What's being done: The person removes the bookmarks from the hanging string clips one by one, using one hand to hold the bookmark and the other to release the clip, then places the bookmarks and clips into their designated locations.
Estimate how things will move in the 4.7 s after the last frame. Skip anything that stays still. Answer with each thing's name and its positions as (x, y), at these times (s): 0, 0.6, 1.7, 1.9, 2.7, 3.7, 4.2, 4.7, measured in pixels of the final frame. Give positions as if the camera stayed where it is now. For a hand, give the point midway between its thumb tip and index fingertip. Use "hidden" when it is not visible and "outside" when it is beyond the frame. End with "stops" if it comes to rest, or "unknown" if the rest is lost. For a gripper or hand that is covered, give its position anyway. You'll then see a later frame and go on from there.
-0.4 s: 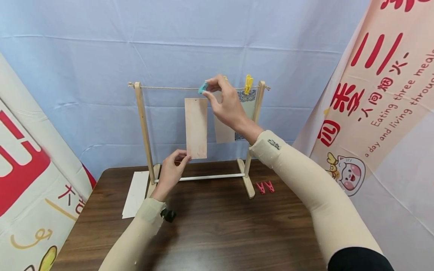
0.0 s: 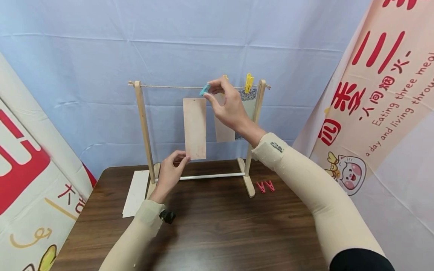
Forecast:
peach paper bookmark: (195, 129) (192, 132) (188, 139) (187, 140) (185, 144) (182, 150) (180, 154) (177, 157)
teal clothespin: (205, 90) (210, 95) (217, 108) (219, 110) (224, 118) (229, 133) (234, 141) (238, 146)
left hand: (195, 156) (192, 160) (188, 166) (188, 168) (187, 171) (183, 177) (181, 180) (178, 184)
right hand: (211, 91) (215, 97) (222, 108) (224, 110) (229, 118) (234, 134) (238, 141) (243, 147)

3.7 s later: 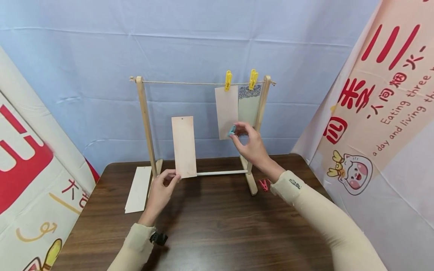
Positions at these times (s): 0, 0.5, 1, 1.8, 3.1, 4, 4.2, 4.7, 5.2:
peach paper bookmark: (184, 147) (182, 151) (179, 155) (174, 161) (157, 172) (141, 176) (138, 178) stops
teal clothespin: (232, 131) (237, 139) (241, 144) (246, 154) (258, 167) (264, 175) (266, 176) (268, 180) (269, 181)
left hand: (185, 175) (183, 178) (180, 181) (174, 187) (155, 197) (140, 202) (137, 203) (132, 203) (131, 204)
right hand: (237, 131) (241, 138) (246, 145) (250, 153) (262, 168) (268, 175) (270, 177) (273, 181) (273, 183)

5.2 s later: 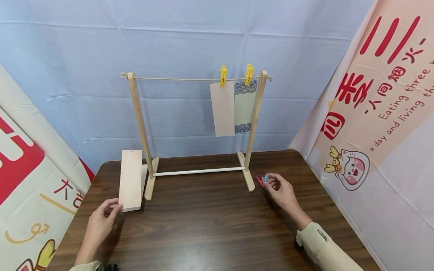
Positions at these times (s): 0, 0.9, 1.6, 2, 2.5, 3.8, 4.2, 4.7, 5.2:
peach paper bookmark: (131, 179) (130, 183) (132, 186) (133, 188) stops
teal clothespin: (266, 178) (265, 182) (265, 184) (265, 186) (264, 186) (264, 189) (263, 188) (265, 192) (265, 192)
left hand: (127, 203) (126, 203) (127, 204) (127, 205) (127, 206) (126, 208) (126, 207) (129, 203) (135, 198)

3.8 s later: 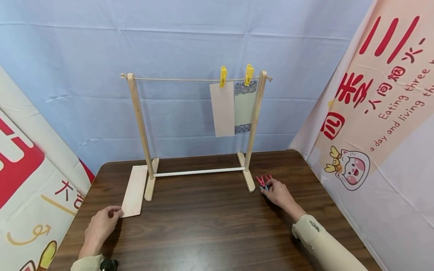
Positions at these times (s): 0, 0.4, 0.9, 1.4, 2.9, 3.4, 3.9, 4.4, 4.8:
left hand: (126, 209) (126, 208) (129, 203) (136, 199) (159, 179) (165, 174) (171, 171) (178, 169) (183, 167)
right hand: (269, 188) (270, 187) (271, 182) (268, 178) (264, 161) (264, 153) (261, 146) (259, 141) (257, 135)

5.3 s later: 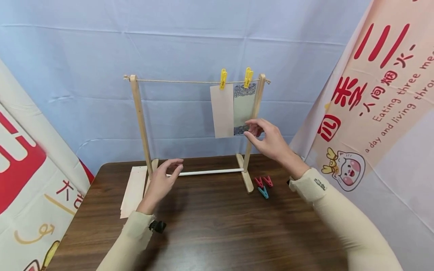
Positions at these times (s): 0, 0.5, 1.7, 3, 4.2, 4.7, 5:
left hand: (188, 164) (195, 160) (205, 155) (214, 144) (223, 139) (224, 141) (225, 144)
right hand: (250, 129) (248, 123) (241, 104) (232, 82) (228, 74) stops

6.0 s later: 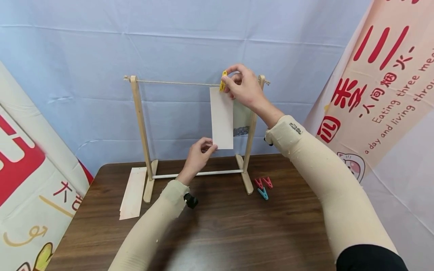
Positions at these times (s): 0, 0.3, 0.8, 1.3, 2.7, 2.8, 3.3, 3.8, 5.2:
pale whitish paper bookmark: (222, 118) (221, 119) (221, 119) (219, 120) (215, 126) (214, 126) (213, 129) (209, 132) (201, 143)
yellow clothespin: (224, 81) (223, 82) (223, 82) (225, 79) (225, 78) (225, 78) (229, 84) (229, 93) (233, 111)
left hand: (222, 145) (222, 145) (220, 145) (219, 147) (215, 153) (214, 153) (213, 156) (210, 158) (202, 168)
right hand: (228, 76) (228, 77) (227, 78) (230, 76) (230, 76) (231, 77) (234, 82) (234, 93) (236, 110)

